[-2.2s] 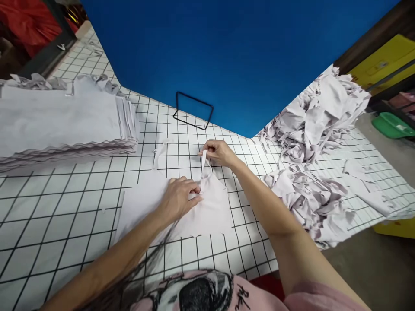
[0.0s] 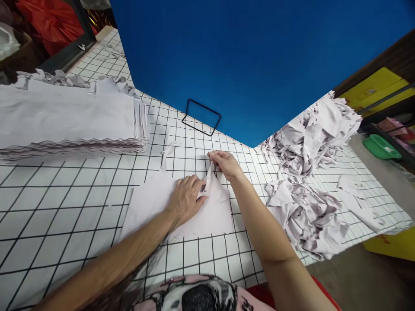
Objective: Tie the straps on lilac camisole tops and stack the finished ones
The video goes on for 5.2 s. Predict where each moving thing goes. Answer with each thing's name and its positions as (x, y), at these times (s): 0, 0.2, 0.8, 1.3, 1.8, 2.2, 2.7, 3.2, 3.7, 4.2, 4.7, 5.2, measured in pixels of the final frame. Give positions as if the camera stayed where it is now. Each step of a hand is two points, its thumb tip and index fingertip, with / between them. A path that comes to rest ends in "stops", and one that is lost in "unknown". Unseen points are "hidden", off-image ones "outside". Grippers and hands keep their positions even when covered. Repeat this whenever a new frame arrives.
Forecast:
lilac camisole top: (180, 212) (177, 208) (177, 207) (180, 215) (171, 217) (175, 217) (172, 215) (174, 214) (178, 213) (176, 216) (175, 213) (175, 212)
left hand: (206, 195)/(205, 188) (209, 196)/(212, 181) (216, 206)/(215, 187) (170, 205)/(175, 184) (163, 206)/(171, 187) (164, 205)/(170, 182) (152, 189)/(161, 184) (169, 169)/(165, 180) (170, 174)/(164, 179) (169, 172)/(164, 176) (168, 171)/(164, 175) (166, 169)/(161, 173)
right hand: (210, 152)/(210, 157) (208, 152)/(210, 158) (209, 176)/(207, 162) (205, 153)/(204, 158) (154, 188)/(147, 184) (177, 186)/(179, 189) (166, 178)/(173, 179) (168, 176)/(171, 174) (168, 179)/(174, 177) (183, 196)/(187, 200) (209, 211)/(202, 211) (212, 215)/(209, 214)

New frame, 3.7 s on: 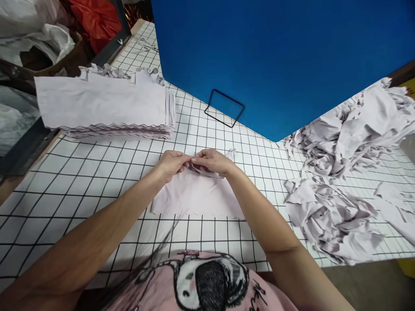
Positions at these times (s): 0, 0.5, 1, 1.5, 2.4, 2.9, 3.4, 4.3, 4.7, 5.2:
left hand: (193, 159)/(188, 163) (192, 157)/(187, 160) (191, 156)/(187, 159) (189, 154)/(185, 157) (191, 178)/(188, 179) (191, 179)/(187, 180) (190, 179)/(186, 180) (189, 176)/(187, 180) (189, 175)/(185, 179) (185, 173)/(184, 177)
right hand: (191, 163)/(196, 162) (205, 178)/(208, 183) (228, 194)/(221, 194) (230, 199)/(227, 198) (194, 174)/(200, 175) (194, 177)/(198, 178) (191, 174)/(196, 175) (192, 173)/(198, 171) (193, 171)/(191, 170) (189, 169)/(191, 174)

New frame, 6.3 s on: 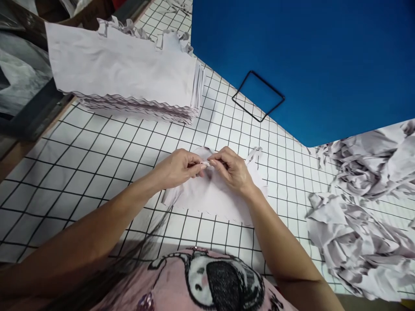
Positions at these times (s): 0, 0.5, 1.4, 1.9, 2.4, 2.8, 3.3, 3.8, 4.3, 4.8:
lilac camisole top: (213, 196) (213, 195) (211, 195) (211, 196) (210, 196) (215, 193) (216, 191) (242, 204) stops
lilac camisole top: hidden hidden hidden hidden hidden hidden hidden hidden (344, 231) (383, 295)
left hand: (206, 167)/(205, 175) (205, 173)/(203, 170) (208, 170)/(202, 173) (208, 170)/(203, 173) (209, 171)/(204, 173) (208, 173)/(202, 173) (208, 171)/(205, 166) (212, 178)/(229, 157) (227, 182)/(250, 170) (381, 302)/(329, 270)
right hand: (211, 163)/(207, 163) (211, 165)/(210, 167) (210, 168)/(208, 171) (210, 169)/(208, 172) (212, 171)/(213, 175) (225, 153)/(220, 154) (203, 122)/(212, 127) (230, 168)/(234, 150) (354, 222)/(341, 221) outside

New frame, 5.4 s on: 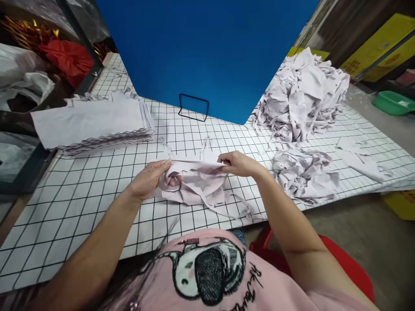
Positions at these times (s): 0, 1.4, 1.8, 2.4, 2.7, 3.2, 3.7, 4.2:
lilac camisole top: (195, 181) (181, 181) (177, 194) (149, 170) (166, 176) (170, 173) (178, 171) (196, 166)
left hand: (175, 164)/(181, 177) (153, 162)/(154, 169) (146, 195)/(150, 197) (107, 136)/(124, 134) (125, 150)/(130, 149) (121, 152)/(128, 150) (157, 145)/(167, 146) (207, 143)/(202, 137)
right hand: (220, 174)/(222, 173) (238, 177)/(233, 178) (230, 130)/(230, 133) (197, 162)/(198, 167) (217, 144)/(217, 150) (222, 146)/(219, 145) (183, 166)/(182, 169) (200, 130)/(199, 143)

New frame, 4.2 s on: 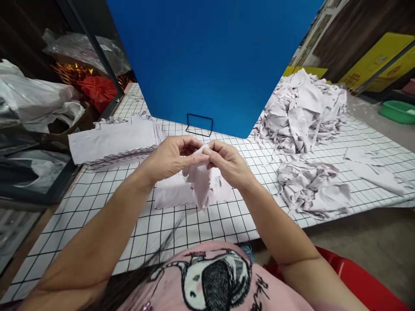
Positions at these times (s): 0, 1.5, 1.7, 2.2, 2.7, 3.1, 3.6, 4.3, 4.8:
lilac camisole top: (201, 177) (209, 136) (224, 144) (208, 123) (180, 117) (196, 122) (190, 92) (192, 171) (195, 168)
left hand: (210, 157)/(207, 153) (130, 82)/(130, 88) (202, 103)/(196, 100) (226, 62)/(215, 71) (122, 14)/(125, 50) (122, 71)/(127, 80) unknown
right hand: (204, 148)/(204, 158) (283, 132)/(282, 131) (239, 93)/(239, 110) (221, 144)/(216, 139) (251, 128)/(253, 131) (294, 86)/(290, 63) (237, 80)/(247, 82) (227, 179)/(223, 178) (226, 178)/(222, 177)

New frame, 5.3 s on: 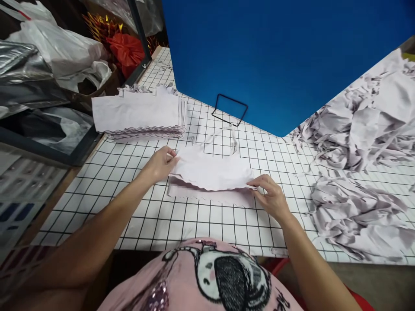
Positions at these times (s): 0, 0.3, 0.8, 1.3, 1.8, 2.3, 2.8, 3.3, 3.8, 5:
lilac camisole top: (211, 169) (209, 175) (210, 178) (213, 177) (217, 183) (214, 182) (215, 180) stops
left hand: (182, 160)/(176, 158) (179, 177)/(173, 170) (171, 184)/(175, 179) (191, 160)/(193, 161) (225, 129)/(224, 131) (226, 131)/(225, 133) (223, 133)/(225, 134) (226, 128)/(226, 132) (223, 136)/(221, 136) (223, 134)/(221, 131)
right hand: (252, 188)/(247, 184) (255, 196)/(246, 193) (249, 208)/(246, 201) (251, 163)/(250, 166) (232, 134)/(233, 137) (229, 130)/(229, 131) (228, 130)/(226, 127) (228, 128)/(228, 128) (229, 127)/(230, 127) (229, 131)/(226, 127)

